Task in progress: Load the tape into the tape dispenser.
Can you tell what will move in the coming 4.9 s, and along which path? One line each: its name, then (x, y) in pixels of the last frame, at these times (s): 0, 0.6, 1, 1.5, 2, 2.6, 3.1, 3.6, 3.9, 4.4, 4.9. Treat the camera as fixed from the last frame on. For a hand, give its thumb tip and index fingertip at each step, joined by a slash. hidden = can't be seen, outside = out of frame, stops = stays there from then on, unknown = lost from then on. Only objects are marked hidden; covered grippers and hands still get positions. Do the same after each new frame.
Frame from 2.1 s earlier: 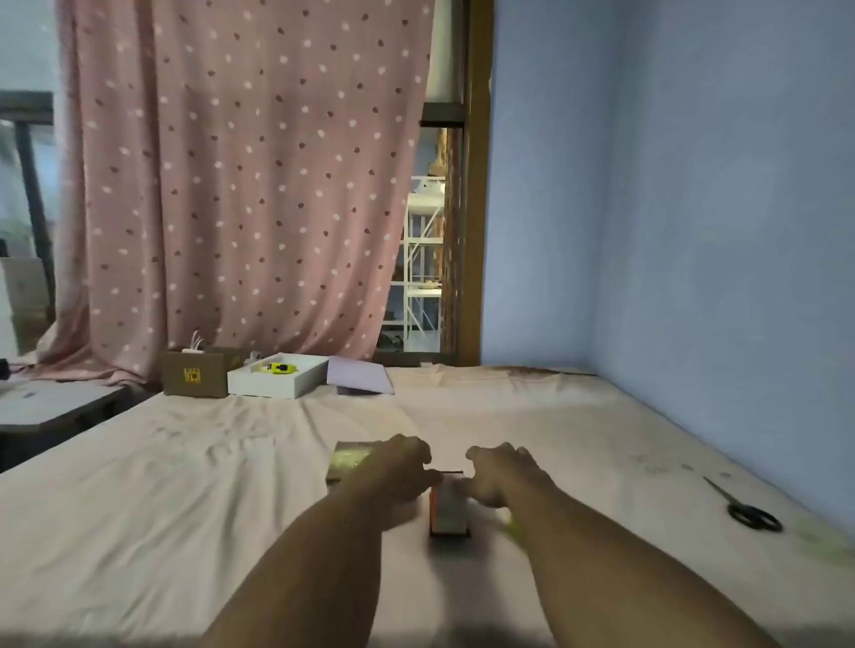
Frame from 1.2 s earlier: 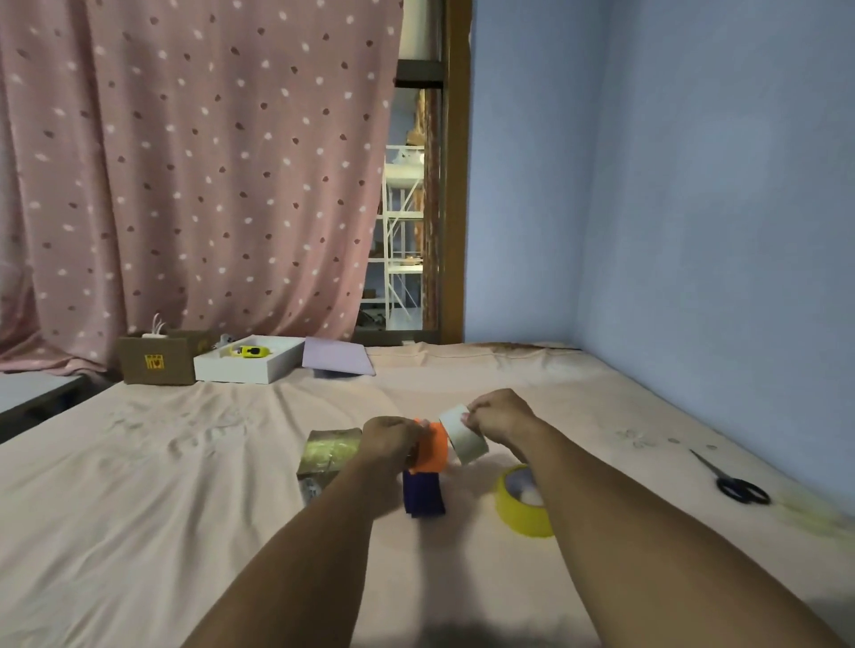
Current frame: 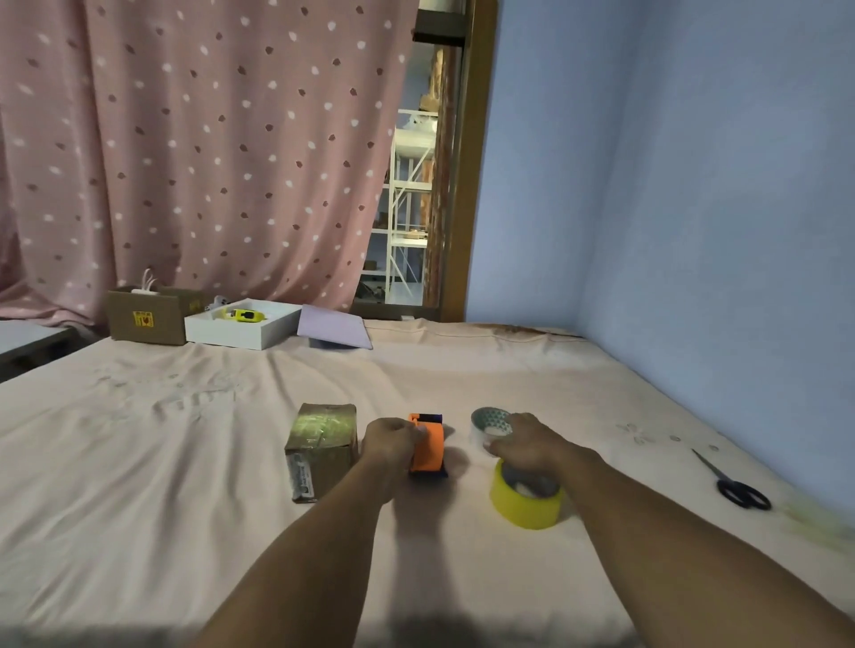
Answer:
orange and blue tape dispenser: (427, 446) (429, 454) (427, 454) (426, 442) (416, 463) (422, 445) stops
yellow tape roll: (526, 496) (525, 495) (468, 455) (459, 436) (433, 459) (434, 467) stops
left hand: (426, 432)/(421, 434) (423, 433)/(419, 433) (417, 428)/(421, 436) (405, 412)/(410, 417) (414, 421)/(423, 441) (441, 438)/(431, 454) (442, 444)/(428, 458) (440, 447)/(424, 461) (432, 449)/(418, 460) (440, 443)/(426, 456) (445, 442)/(427, 456)
right hand: (479, 443)/(506, 428) (510, 505)/(527, 496) (468, 442)/(476, 453) (462, 422)/(465, 437) (434, 432)/(435, 445) (447, 397)/(447, 421) (439, 417)/(446, 424) (437, 414)/(436, 421) (435, 420)/(436, 424) (422, 428)/(428, 422) (427, 432)/(428, 429)

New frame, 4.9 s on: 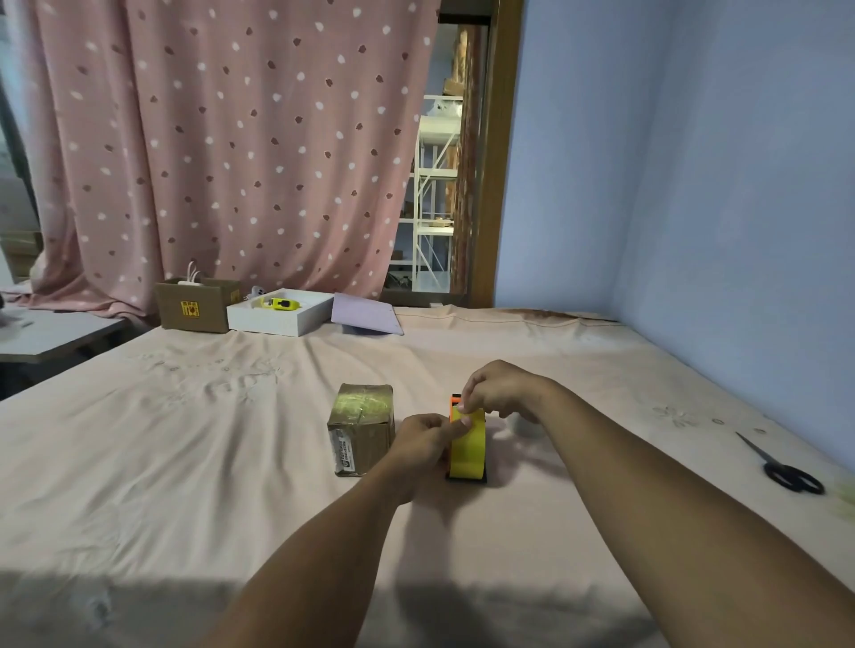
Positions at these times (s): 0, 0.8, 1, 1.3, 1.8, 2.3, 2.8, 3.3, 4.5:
orange and blue tape dispenser: (458, 425) (488, 449) (490, 449) (490, 445) (487, 457) (489, 462) (493, 465) stops
yellow tape roll: (468, 444) (468, 452) (469, 451) (470, 445) (465, 467) (465, 469) (467, 469) stops
left hand: (480, 420)/(462, 435) (476, 406)/(472, 433) (477, 410)/(475, 431) (480, 400)/(473, 425) (486, 422)/(453, 442) (489, 423)/(477, 450) (483, 414)/(473, 437) (483, 423)/(465, 449) (474, 410)/(452, 438)
right hand: (463, 411)/(463, 408) (477, 403)/(471, 392) (477, 406)/(476, 392) (482, 402)/(482, 387) (472, 426)/(481, 405) (486, 431)/(490, 423) (492, 439)/(509, 433) (497, 446)/(508, 438) (500, 440)/(510, 443)

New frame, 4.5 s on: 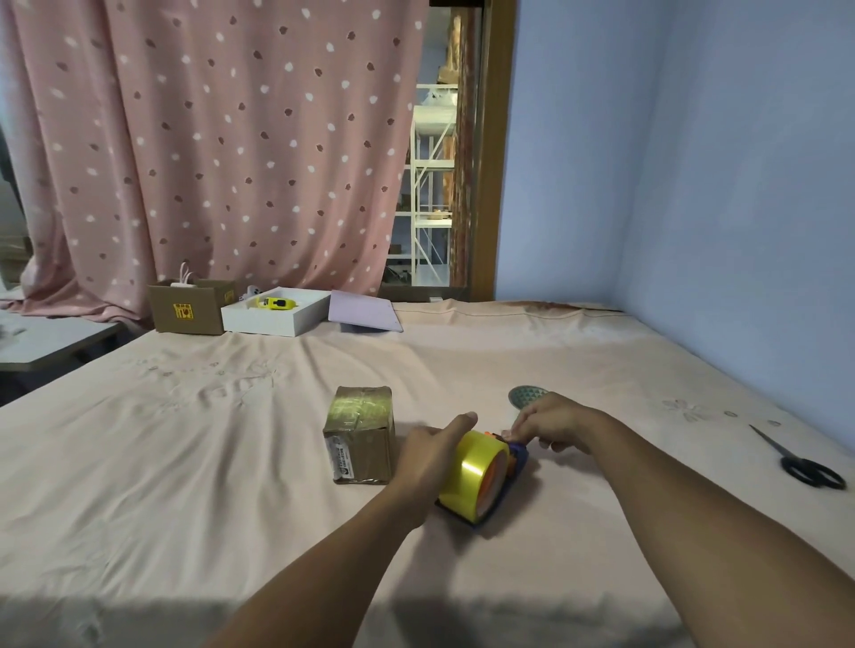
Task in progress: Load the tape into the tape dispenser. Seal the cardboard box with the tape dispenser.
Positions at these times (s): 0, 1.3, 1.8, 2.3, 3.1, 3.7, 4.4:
orange and blue tape dispenser: (502, 469) (512, 432) (513, 415) (502, 381) (429, 368) (399, 377) (388, 379)
yellow tape roll: (476, 476) (484, 445) (482, 431) (477, 412) (437, 406) (433, 401) (431, 390)
left hand: (476, 412)/(454, 442) (485, 399)/(485, 413) (479, 382)/(483, 398) (472, 357)/(472, 377) (365, 314)/(380, 340) (332, 419)/(346, 415) (329, 396)/(361, 411)
right hand: (504, 441)/(515, 444) (525, 390)/(506, 377) (559, 386)/(497, 384) (477, 416)/(459, 391) (437, 403)/(423, 357) (411, 398)/(394, 356) (396, 391)/(382, 360)

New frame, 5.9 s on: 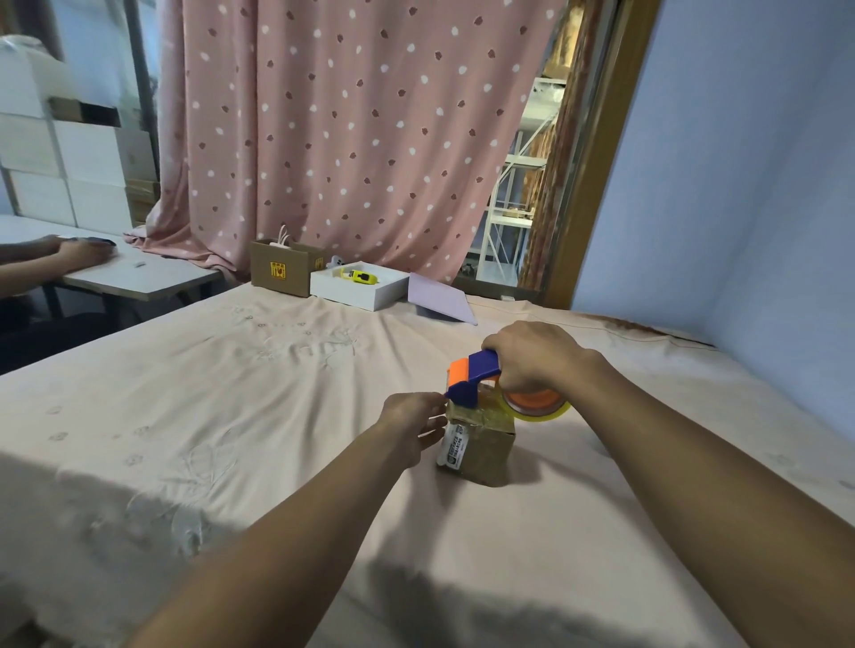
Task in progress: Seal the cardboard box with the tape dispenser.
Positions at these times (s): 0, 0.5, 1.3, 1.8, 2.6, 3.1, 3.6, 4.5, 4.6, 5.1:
orange and blue tape dispenser: (486, 375) (489, 375) (502, 383) (507, 384) (526, 396) (534, 393) (548, 398) (596, 409) (605, 412) (625, 425)
yellow tape roll: (534, 394) (538, 396) (547, 410) (553, 412) (570, 426) (579, 421) (590, 427) (640, 440) (649, 444) (674, 459)
small cardboard box: (477, 440) (478, 439) (488, 436) (493, 441) (510, 451) (520, 452) (529, 453) (535, 450) stops
left hand: (444, 405)/(447, 405) (456, 394)/(466, 401) (446, 389)/(471, 388) (452, 394)/(474, 411) (454, 396)/(469, 428) (484, 381)/(496, 394) (492, 381)/(501, 398) (486, 385)/(488, 394) stops
right hand: (500, 388)/(483, 352) (503, 390)/(486, 351) (519, 399)/(498, 363) (525, 398)/(504, 366) (551, 411)/(525, 375) (552, 407)/(528, 373) (570, 416)/(543, 375) (621, 428)/(593, 385) (628, 430)/(600, 390) (653, 439)/(622, 405)

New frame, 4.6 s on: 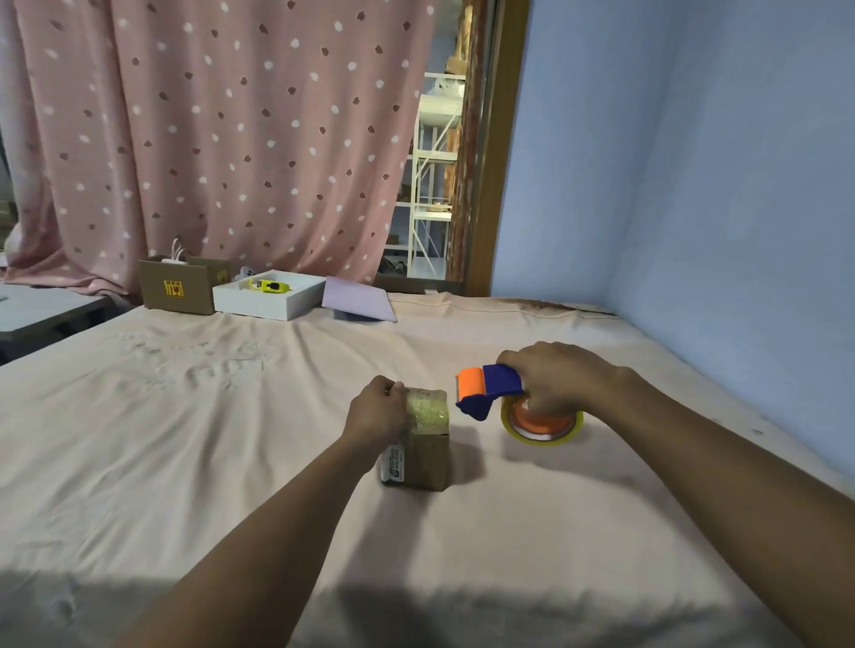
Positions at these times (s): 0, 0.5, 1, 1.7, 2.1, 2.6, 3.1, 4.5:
orange and blue tape dispenser: (502, 390) (521, 400) (510, 410) (481, 408) (478, 410) (495, 422) (497, 433) (493, 434)
yellow tape roll: (542, 414) (564, 424) (555, 432) (522, 414) (524, 415) (536, 445) (534, 462) (531, 460)
small cardboard box: (417, 440) (421, 440) (425, 447) (421, 447) (419, 447) (421, 449) (426, 448) (432, 451)
left hand: (393, 381)/(398, 391) (395, 382)/(398, 387) (449, 400)/(446, 398) (449, 401)/(462, 404) (449, 403)/(466, 405) (455, 410)/(461, 391) (449, 413)/(460, 393) (458, 410)/(461, 393)
right hand: (522, 404)/(497, 371) (544, 409)/(517, 381) (531, 417)/(505, 394) (495, 401)/(484, 384) (492, 401)/(484, 382) (512, 429)/(495, 411) (513, 440)/(495, 416) (519, 459)/(486, 416)

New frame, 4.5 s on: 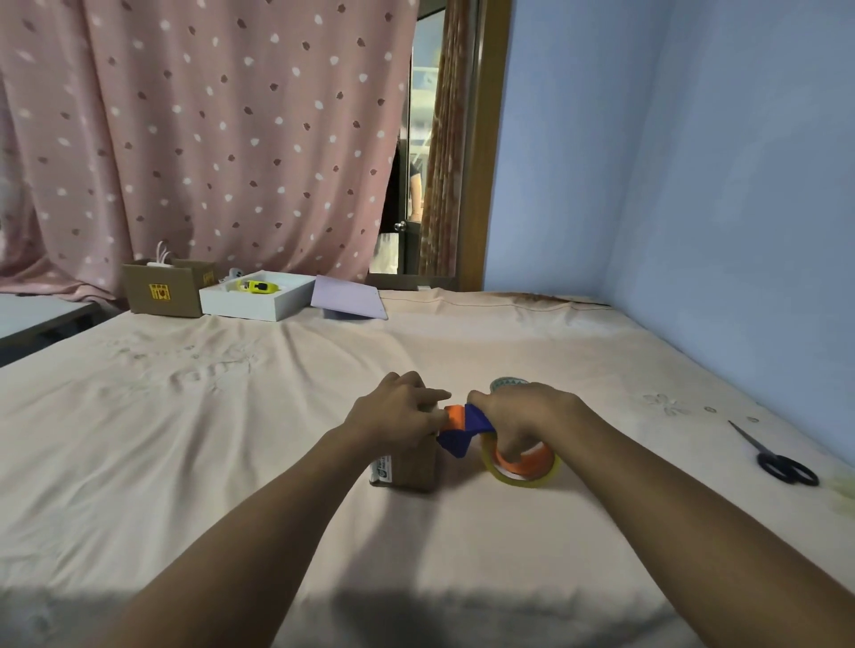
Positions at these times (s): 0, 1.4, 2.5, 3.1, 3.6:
orange and blue tape dispenser: (482, 430) (479, 412) (507, 435) (513, 446) (527, 452)
yellow tape roll: (521, 456) (529, 414) (515, 478) (516, 487) (523, 492)
small cardboard box: (406, 452) (393, 454) (373, 457) stops
left hand: (445, 407)/(448, 390) (438, 405)/(448, 389) (420, 408)/(431, 375) (404, 414)/(408, 384) (398, 405)/(400, 380)
right hand: (509, 455)/(475, 412) (480, 406)/(481, 383) (515, 473)/(507, 451) (515, 461)/(515, 457) (517, 464)/(532, 471)

